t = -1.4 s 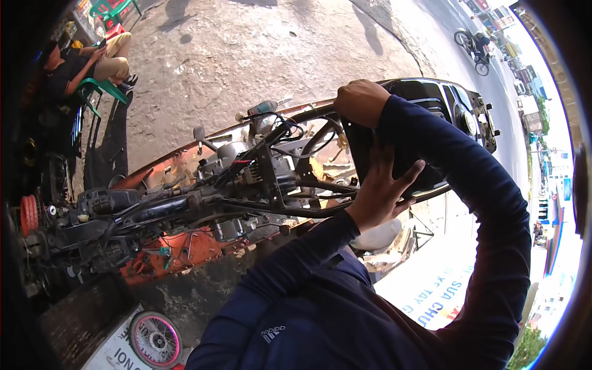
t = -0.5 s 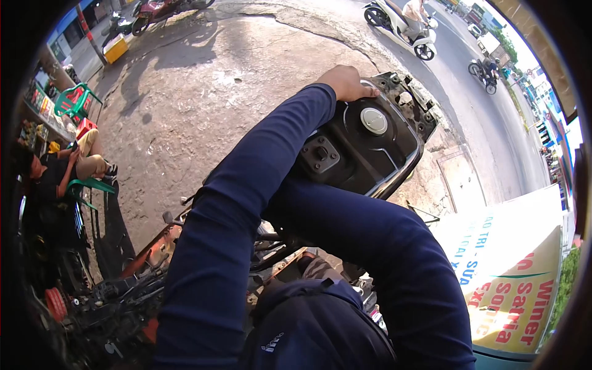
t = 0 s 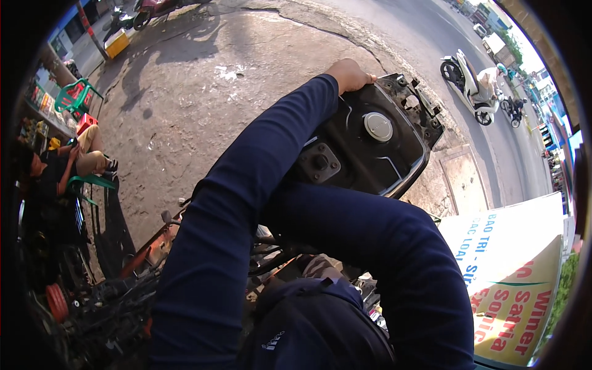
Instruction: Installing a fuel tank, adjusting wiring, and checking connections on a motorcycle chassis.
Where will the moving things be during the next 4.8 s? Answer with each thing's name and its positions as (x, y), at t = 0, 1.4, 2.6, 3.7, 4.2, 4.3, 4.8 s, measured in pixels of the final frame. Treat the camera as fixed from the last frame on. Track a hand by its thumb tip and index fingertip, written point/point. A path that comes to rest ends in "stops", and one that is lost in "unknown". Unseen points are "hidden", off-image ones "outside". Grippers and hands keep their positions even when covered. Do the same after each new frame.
black fuel tank: (359, 148) (357, 152) (355, 157) (344, 158) stops
left hand: (379, 79)/(354, 80) (254, 197)/(261, 186) (275, 119)/(281, 117) (260, 334)/(261, 330) (304, 257)/(301, 247) (303, 255)/(301, 243) (303, 264)/(299, 253)
right hand: (273, 184)/(278, 181) (262, 168)/(266, 163) (262, 159)/(274, 146) (303, 284)/(299, 281) (316, 237)/(308, 227) (313, 236)/(305, 223) (307, 242)/(295, 227)

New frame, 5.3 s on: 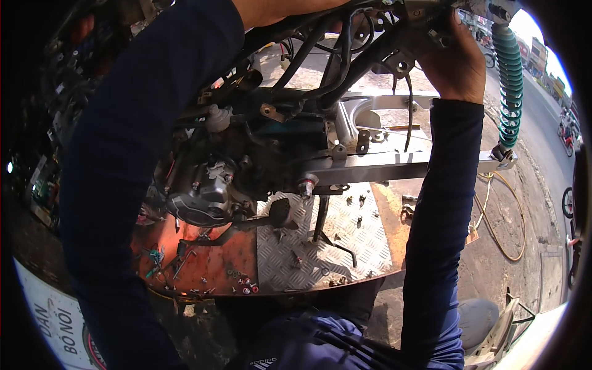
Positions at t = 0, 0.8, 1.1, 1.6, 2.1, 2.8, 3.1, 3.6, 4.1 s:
grey fuel valve with hoses: (218, 117) (201, 123) (195, 123) (210, 118) (212, 105) (200, 124) (199, 123) (211, 134) (200, 105)
black cable with metal tab: (343, 74) (343, 74) (343, 72) (353, 79) (334, 71) (371, 69) (396, 79) (356, 74) (354, 77)
left hand: outside/(411, 15) (308, 42)/(321, 4) (336, 33)/(325, 11) (358, 35)/(336, 24) (229, 112)/(219, 97) (213, 131)/(205, 108) (193, 142)/(188, 112) (191, 149)/(188, 119) (189, 121)/(190, 79)
right hand: (458, 14)/outside (270, 73)/(267, 76) (349, 46)/(355, 26) (382, 48)/(359, 46) (336, 27)/(321, 24) (355, 28)/(354, 21) (366, 30)/(371, 22) (255, 99)/(258, 90) (251, 86)/(249, 77)

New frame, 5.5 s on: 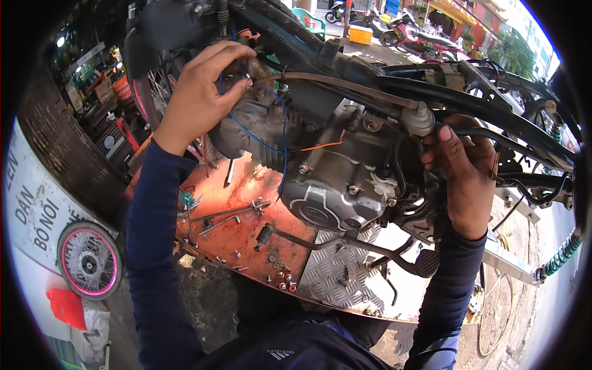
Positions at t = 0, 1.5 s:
left hand: (244, 78)/(251, 52) (240, 60)/(254, 36)
right hand: (449, 125)/(445, 123) (277, 63)/(281, 55)

